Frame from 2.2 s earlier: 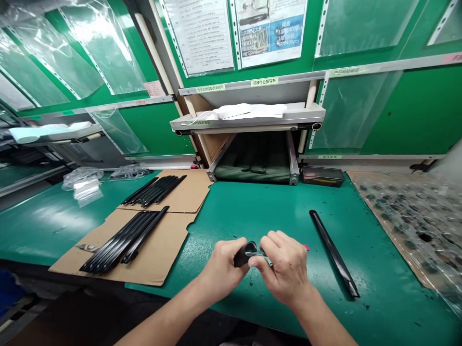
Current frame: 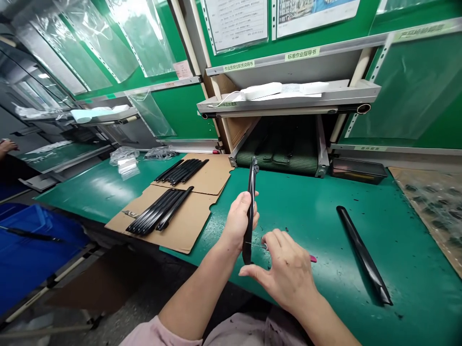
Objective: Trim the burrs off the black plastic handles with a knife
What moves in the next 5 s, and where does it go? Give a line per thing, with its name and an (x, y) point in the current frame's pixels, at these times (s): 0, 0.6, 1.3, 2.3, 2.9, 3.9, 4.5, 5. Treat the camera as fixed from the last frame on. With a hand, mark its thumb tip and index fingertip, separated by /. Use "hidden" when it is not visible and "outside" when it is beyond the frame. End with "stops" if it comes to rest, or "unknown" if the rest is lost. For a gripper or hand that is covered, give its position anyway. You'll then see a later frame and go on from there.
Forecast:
black plastic handle: (250, 210) (250, 210) (235, 192) (249, 214) (252, 219) (266, 225) (264, 230) (263, 237)
pink utility knife: (284, 252) (285, 264) (297, 249) (283, 260) (288, 249) (299, 210) (316, 224) (309, 221)
left hand: (251, 190)/(258, 195) (251, 189)/(258, 194) (256, 227)/(254, 207) (247, 190)/(255, 197) (251, 193)/(256, 202) (263, 209)/(271, 220) (260, 216)/(274, 230) (269, 230)/(274, 236)
right hand: (242, 266)/(265, 254) (250, 279)/(267, 272) (264, 256)/(272, 261) (269, 259)/(270, 255) (272, 246)/(271, 243) (284, 206)/(285, 202) (319, 209)/(303, 208) (313, 217)/(298, 226)

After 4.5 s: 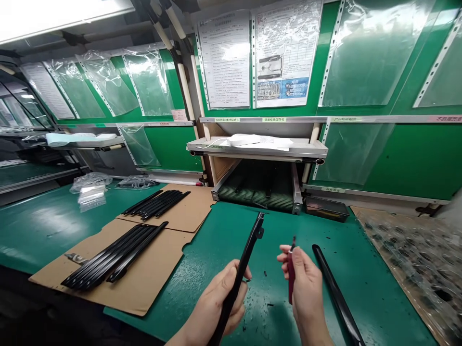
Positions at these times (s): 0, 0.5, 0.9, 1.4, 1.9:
black plastic handle: (238, 279) (237, 287) (240, 282) (246, 281) (245, 286)
left hand: (235, 262)/(249, 277) (243, 277)/(249, 285) (247, 289)/(254, 275) (248, 298)/(257, 272) (247, 302)/(258, 278)
right hand: (292, 252)/(280, 251) (287, 261)/(276, 271) (271, 261)/(272, 253) (278, 256)/(284, 252) (277, 253)/(274, 254)

